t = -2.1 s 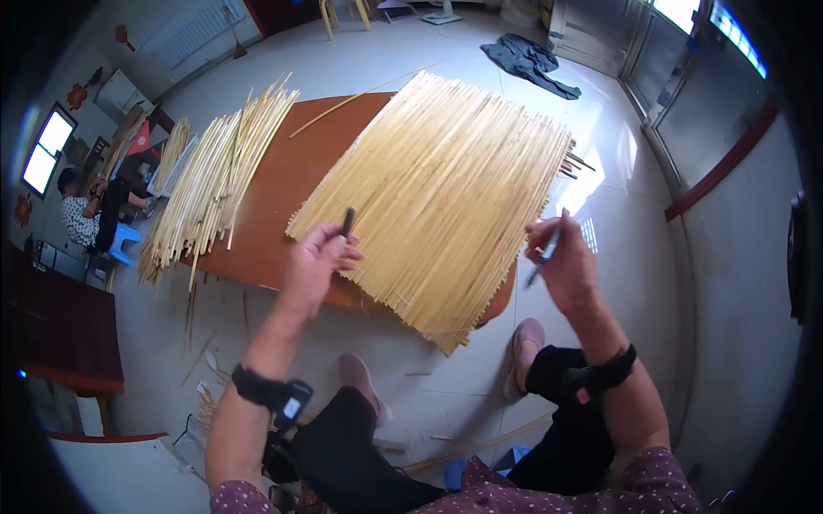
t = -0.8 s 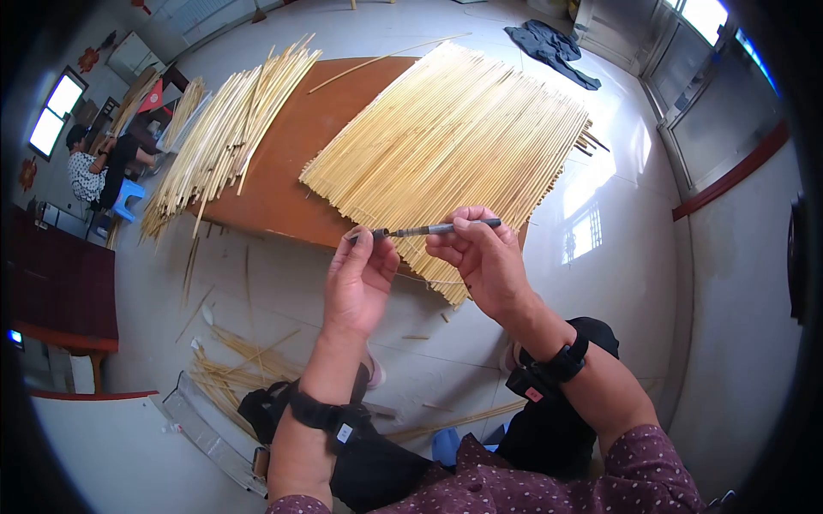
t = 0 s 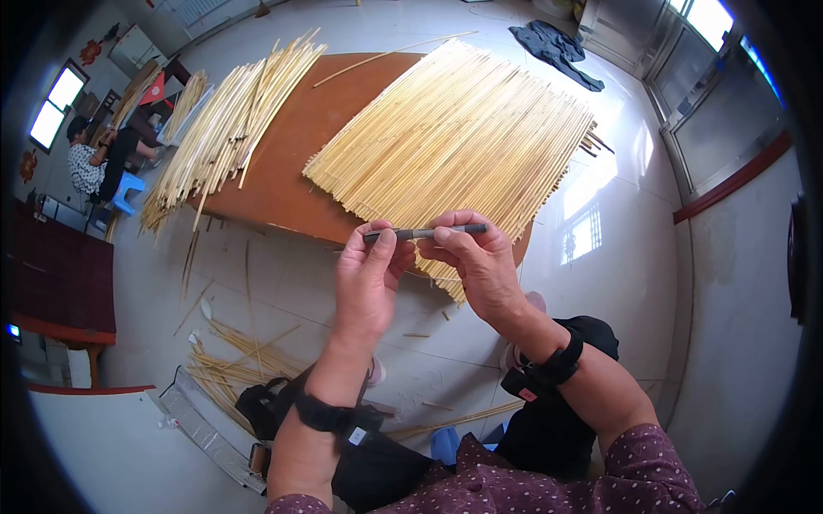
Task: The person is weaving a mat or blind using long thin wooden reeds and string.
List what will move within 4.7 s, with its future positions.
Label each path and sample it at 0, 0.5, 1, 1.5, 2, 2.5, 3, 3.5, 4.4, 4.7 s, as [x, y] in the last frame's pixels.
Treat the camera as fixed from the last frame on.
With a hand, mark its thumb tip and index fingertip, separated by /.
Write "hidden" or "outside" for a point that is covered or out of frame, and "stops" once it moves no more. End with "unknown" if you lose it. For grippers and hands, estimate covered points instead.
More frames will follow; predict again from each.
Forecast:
woven reed mat: [453, 152] [453, 152] [453, 152] [453, 152] [453, 152] [453, 152] [455, 155] [456, 162] [456, 164] [474, 158]
gray and black pen: [437, 233] [438, 243] [442, 363] [447, 284] hidden hidden hidden hidden hidden hidden
black pen cap: [386, 235] [388, 247] [417, 378] [443, 271] hidden hidden hidden hidden hidden hidden
thin white string: hidden hidden [367, 268] [363, 261] [383, 253] [407, 268] hidden hidden hidden hidden
left hand: [388, 234]/[387, 225] [391, 242]/[390, 236] [312, 255]/[317, 250] [340, 255]/[347, 252] [367, 254]/[372, 251] [414, 263]/[411, 265] [457, 270]/[459, 270] [468, 277]/[470, 270] [432, 230]/[439, 229] [446, 245]/[443, 232]
right hand: [446, 230]/[441, 226] [445, 244]/[441, 236] [445, 362]/[441, 363] [444, 287]/[445, 286] [436, 288]/[436, 281] [460, 357]/[452, 348] [483, 302]/[476, 317] [507, 239]/[496, 241] [506, 252]/[507, 238] [540, 270]/[531, 251]

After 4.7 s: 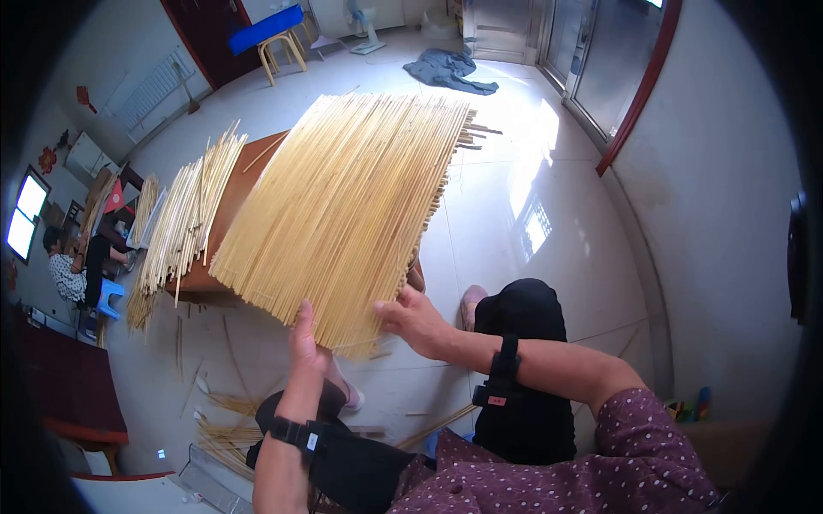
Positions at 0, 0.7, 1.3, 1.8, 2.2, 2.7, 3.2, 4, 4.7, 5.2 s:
woven reed mat: [345, 212] [314, 353] [377, 367] [388, 354] [387, 348] [382, 348] [375, 346] [371, 351] stops
left hand: [303, 303]/[313, 290] [235, 487]/[243, 463] [228, 410]/[212, 391] [487, 381]/[463, 332] [495, 384]/[474, 331] [484, 366]/[457, 312] [478, 354]/[449, 301] unknown
right hand: [380, 302]/[379, 286] [552, 275]/[501, 307] [525, 406]/[520, 391] [523, 407]/[520, 390] [506, 293]/[494, 299] [482, 301]/[484, 305] [464, 262]/[464, 279] [463, 273]/[465, 274] [441, 238]/[440, 247] [428, 223]/[434, 228]

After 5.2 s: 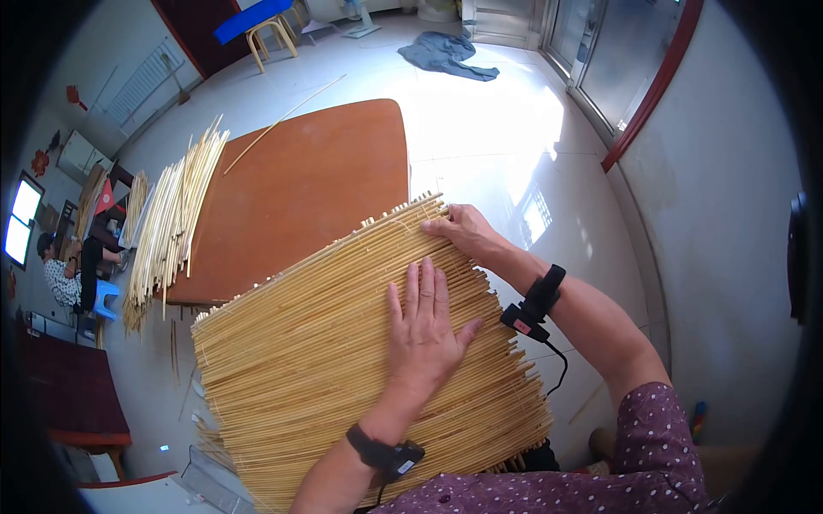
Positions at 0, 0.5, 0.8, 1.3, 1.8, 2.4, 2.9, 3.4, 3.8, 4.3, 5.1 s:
woven reed mat: [366, 357] [367, 355] [367, 355] [377, 367] [374, 385] [332, 391] [318, 411] [314, 407] [324, 399] [324, 414] [314, 414]
right hand: [428, 226]/[434, 231] [420, 216]/[428, 222] [416, 215]/[427, 220] [473, 249]/[472, 265] [510, 368]/[508, 373] [495, 338]/[491, 340] [497, 340]/[493, 343] [490, 333]/[499, 344] [489, 297]/[505, 311] [495, 299]/[514, 313] [495, 297]/[496, 303]

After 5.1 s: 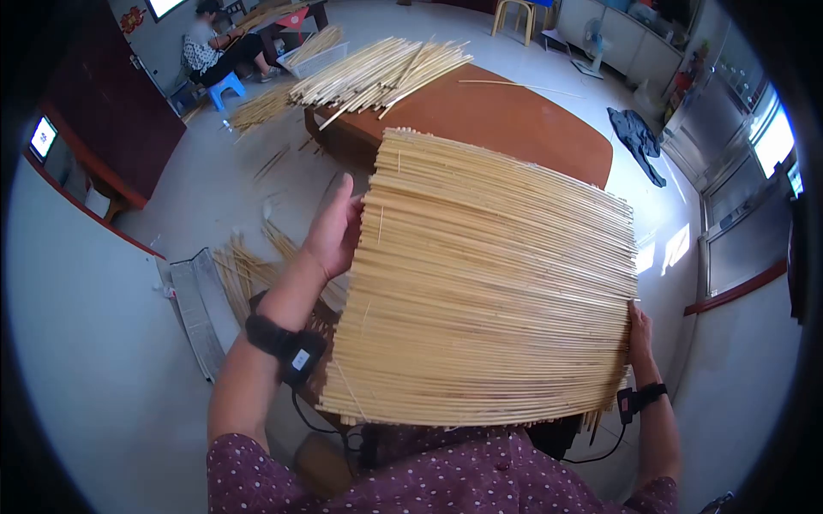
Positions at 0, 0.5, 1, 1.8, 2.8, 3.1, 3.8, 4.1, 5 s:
woven reed mat: [491, 285] [507, 276] [507, 278] [508, 287] [516, 285] [492, 246] [498, 194] [505, 194] [520, 191]
left hand: [351, 178]/[386, 195] [357, 215]/[398, 252] [382, 287]/[388, 279] [381, 283]/[393, 295] [367, 303]/[372, 302] [368, 280]/[373, 280] [455, 261]/[458, 264] [481, 264]/[489, 265] [498, 245]/[493, 249]
right hand: [633, 300]/[622, 309] [636, 303]/[626, 315] [637, 301]/[628, 313] [644, 303]/[634, 312] [642, 346]/[621, 357] [645, 359]/[627, 365] [658, 353]/[639, 358] [658, 349]/[639, 354] [586, 281]/[582, 283]

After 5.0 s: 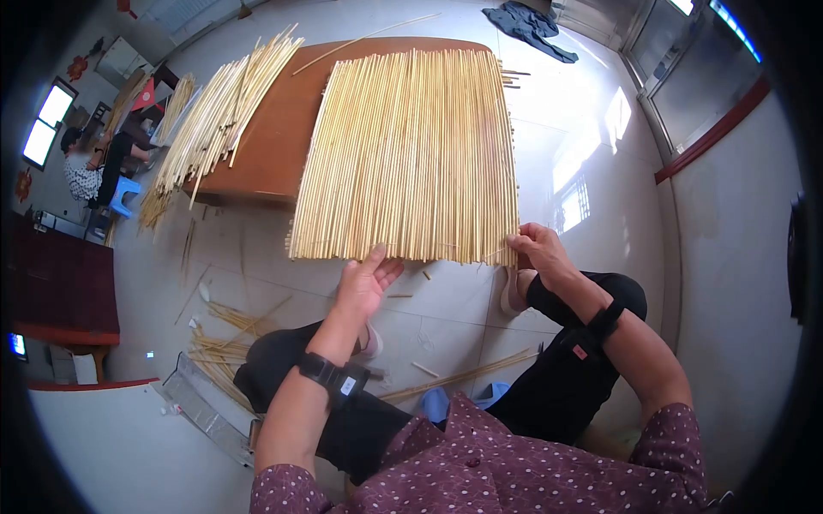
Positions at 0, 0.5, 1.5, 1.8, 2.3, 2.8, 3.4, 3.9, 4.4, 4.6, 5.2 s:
thin white string: hidden hidden hidden hidden hidden hidden [513, 304] [538, 330] [543, 342] [486, 346] [392, 274]
left hand: [379, 246]/[384, 246] [408, 247]/[415, 244] [353, 239]/[361, 235] [352, 237]/[363, 236] [346, 235]/[354, 234] [370, 262]/[378, 254] [504, 343]/[513, 338] [494, 360]/[497, 369] [451, 340]/[449, 352] [477, 344]/[471, 346] [315, 257]/[321, 263]
right hand: [510, 236]/[509, 237] [445, 277]/[433, 237] [424, 283]/[411, 230] [386, 287]/[364, 237] [386, 281]/[364, 237] [420, 239]/[419, 199] [584, 178]/[569, 170] [577, 332]/[565, 331] [566, 345]/[560, 342] [516, 332]/[507, 315] [474, 288]/[474, 300]

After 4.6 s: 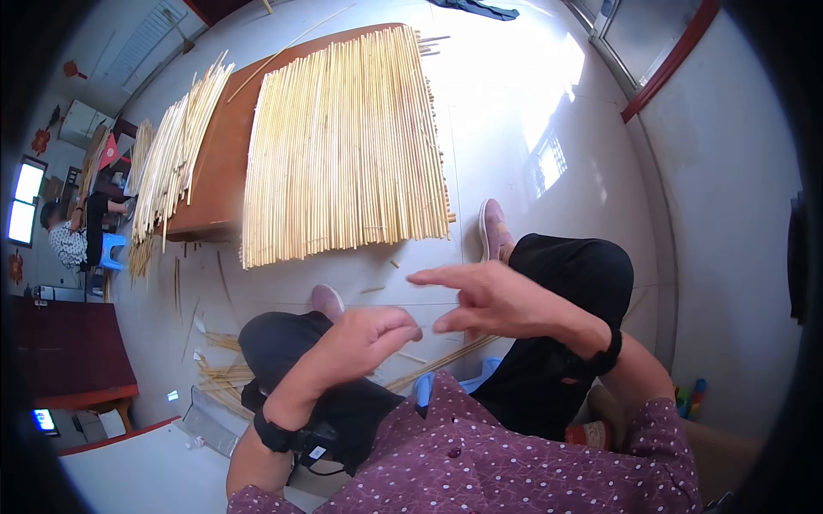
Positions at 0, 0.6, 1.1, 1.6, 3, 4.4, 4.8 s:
thin white string: [422, 334] [322, 276] [295, 263] [300, 256] [354, 235] [342, 236] [315, 128]
left hand: [408, 334]/[407, 336] [258, 275]/[265, 279] [233, 267]/[238, 267] [239, 261]/[240, 262] [240, 264]/[242, 264] [236, 262]/[237, 261] [205, 191]/[205, 191]
right hand: [441, 317]/[433, 299] [400, 276]/[404, 287] [372, 262]/[377, 269] [372, 252]/[374, 259] [467, 214]/[465, 214] [466, 213]/[463, 213] [445, 84]/[447, 93]

